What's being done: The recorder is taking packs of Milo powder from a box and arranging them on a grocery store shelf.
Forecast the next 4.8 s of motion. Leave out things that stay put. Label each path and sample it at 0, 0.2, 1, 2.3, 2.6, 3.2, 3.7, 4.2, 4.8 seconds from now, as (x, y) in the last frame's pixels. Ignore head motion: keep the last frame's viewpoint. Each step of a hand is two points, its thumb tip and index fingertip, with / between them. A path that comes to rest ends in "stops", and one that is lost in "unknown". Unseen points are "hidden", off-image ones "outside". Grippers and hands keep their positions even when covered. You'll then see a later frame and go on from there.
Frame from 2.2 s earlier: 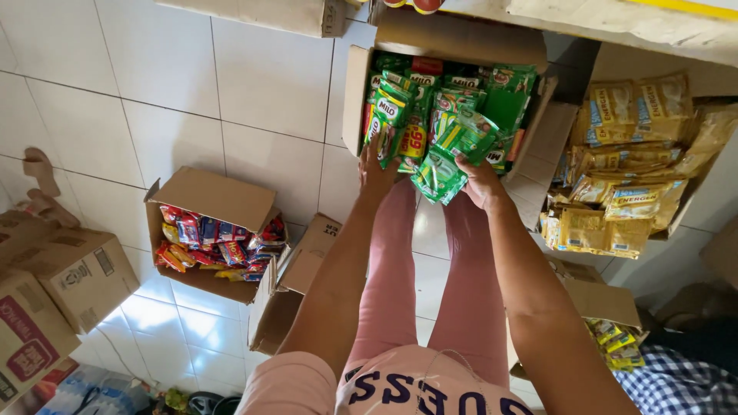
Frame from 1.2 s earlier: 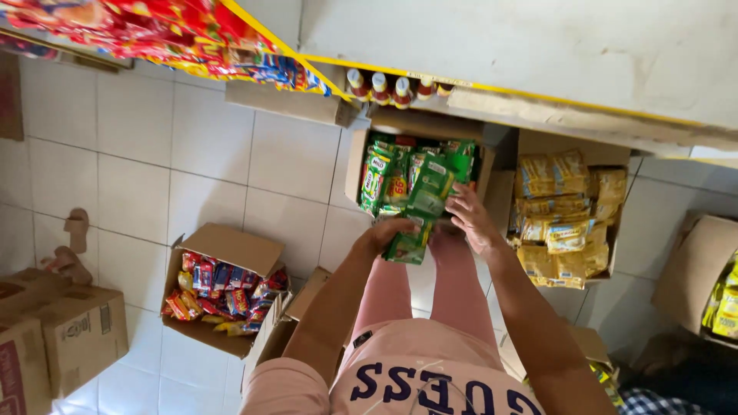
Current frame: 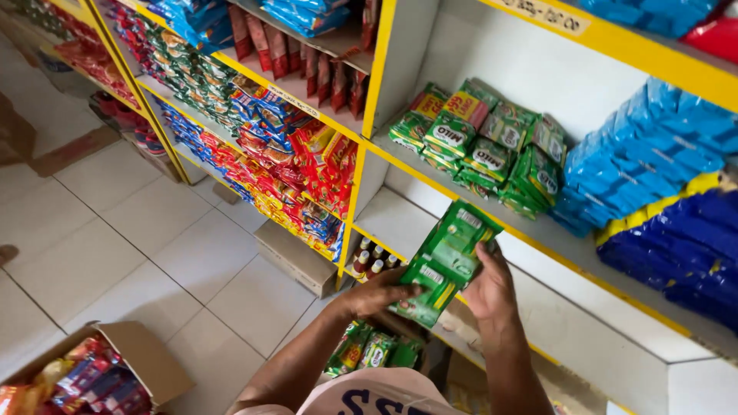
green Milo sachet bundle: (445, 262) (460, 222) (431, 93) (411, 90) (410, 93) (412, 98) (417, 113) stops
left hand: (416, 290)/(424, 282) (407, 267)/(408, 244) (392, 136)/(415, 117) (391, 113)/(402, 91) (393, 114)/(399, 94) (393, 124)/(400, 102) (394, 158)/(405, 138) (342, 328)/(351, 319) (295, 360)/(299, 356)
right hand: (479, 246)/(474, 223) (497, 205)/(490, 181) (457, 62)/(453, 57) (417, 60)/(444, 47) (421, 79)/(424, 56) (422, 93)/(420, 93) (413, 98)/(411, 83) (370, 317)/(363, 312) outside

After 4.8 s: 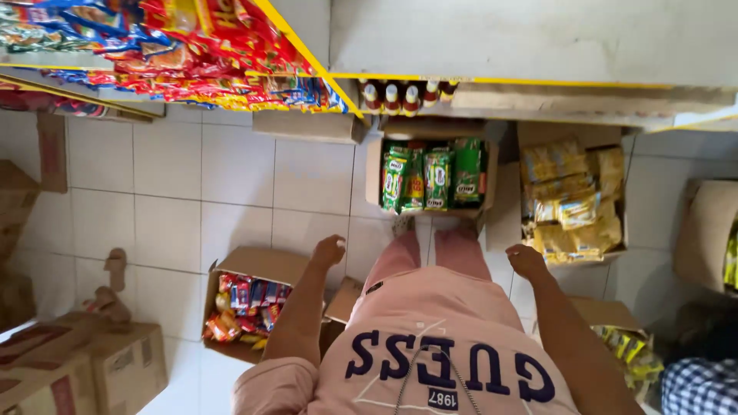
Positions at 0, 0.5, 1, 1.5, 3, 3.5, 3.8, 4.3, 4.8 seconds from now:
green Milo sachet bundle: (393, 178) (393, 178) (393, 178) (401, 192) (434, 176) (448, 124) (440, 69) outside outside
left hand: (344, 245)/(345, 238) (423, 221)/(412, 201) (431, 199)/(403, 174) (436, 192)/(418, 169) (437, 193)/(437, 181) (421, 206)/(408, 146) (386, 255)/(349, 170) (229, 166)/(154, 96) (168, 164)/(66, 163)
right hand: (509, 254)/(506, 252) (476, 220)/(471, 219) (432, 190)/(438, 181) (425, 187)/(428, 181) (448, 215)/(463, 181) (443, 216)/(473, 149) (410, 220)/(467, 118) (241, 116)/outside outside

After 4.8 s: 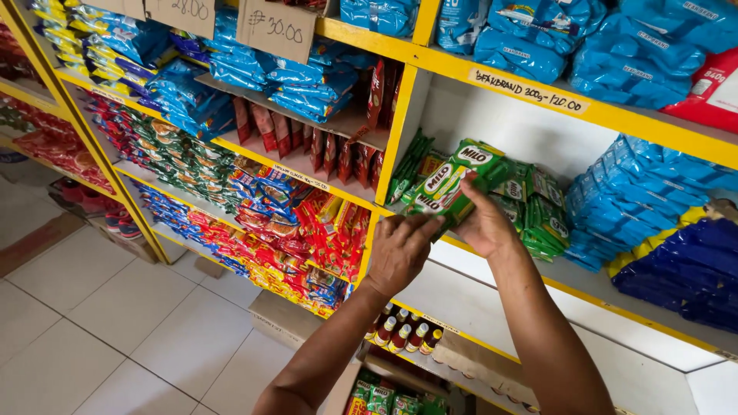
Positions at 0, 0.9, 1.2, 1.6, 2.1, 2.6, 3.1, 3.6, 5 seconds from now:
green Milo sachet bundle: (453, 188) (434, 158) (426, 164) (427, 170) (432, 171) (441, 167) (454, 185) stops
left hand: (426, 241)/(441, 218) (429, 189)/(406, 168) (425, 187)/(405, 170) (421, 200)/(411, 175) (427, 214)/(425, 184) (431, 221)/(430, 188) (431, 314)/(434, 293) outside outside
right hand: (465, 185)/(455, 176) (447, 153)/(464, 136) (440, 166)/(442, 149) (426, 161)/(426, 149) (418, 164)/(423, 149) (423, 165)/(431, 153) (439, 301)/(435, 286) outside outside

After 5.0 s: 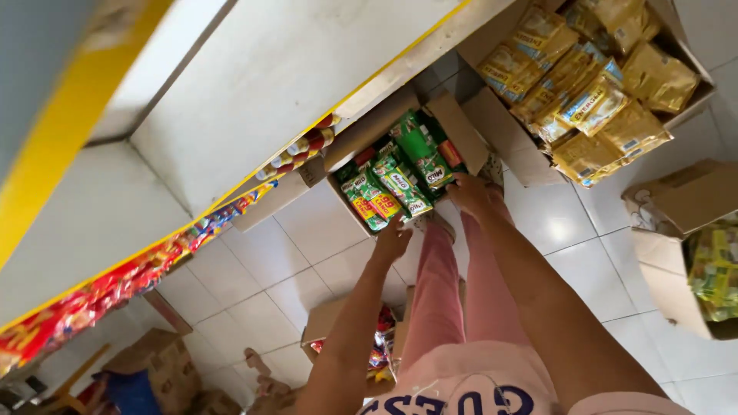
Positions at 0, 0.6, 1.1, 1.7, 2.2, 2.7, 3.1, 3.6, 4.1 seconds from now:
green Milo sachet bundle: (421, 150) (401, 145) (403, 182) (386, 244) (372, 251) (362, 262) (348, 265) (288, 293) (3, 371)
left hand: (411, 230)/(400, 212) (424, 153)/(401, 150) (415, 195)/(392, 186) (374, 273)/(356, 259) (328, 330)/(325, 295) (319, 360)/(329, 333) (326, 367)/(319, 339) outside/(229, 397) outside
right hand: (447, 185)/(451, 176) (414, 162)/(429, 140) (406, 220)/(412, 193) (392, 328)/(373, 302) (351, 303)/(339, 299) (331, 354)/(326, 318) (320, 366)/(318, 332) outside/(221, 387) outside

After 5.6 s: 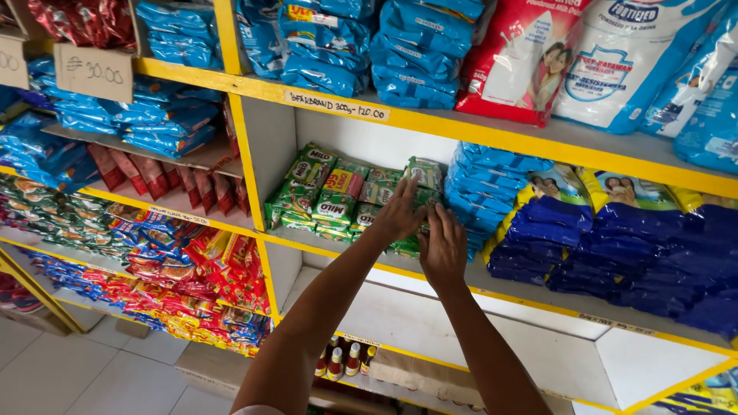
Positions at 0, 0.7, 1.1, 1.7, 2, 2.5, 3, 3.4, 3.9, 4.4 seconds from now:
green Milo sachet bundle: (421, 196) (421, 187) (424, 214) stops
left hand: (427, 209)/(410, 172) (427, 207)/(411, 176) (395, 343)/(397, 317) outside outside outside outside outside outside outside
right hand: (420, 233)/(431, 209) (424, 240)/(435, 210) (414, 374)/(409, 352) outside outside outside outside outside outside outside

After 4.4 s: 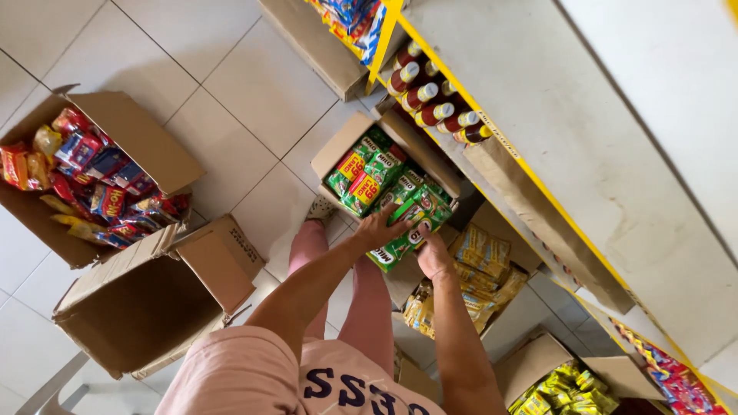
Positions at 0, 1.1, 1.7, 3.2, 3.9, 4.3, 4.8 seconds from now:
green Milo sachet bundle: (408, 227) (467, 288) (476, 289) hidden hidden hidden hidden
left hand: (411, 225)/(401, 209) (460, 277)/(462, 242) (453, 286)/(461, 261) outside unknown
right hand: (420, 227)/(415, 212) (534, 240)/(536, 225) (544, 238)/(533, 228) unknown

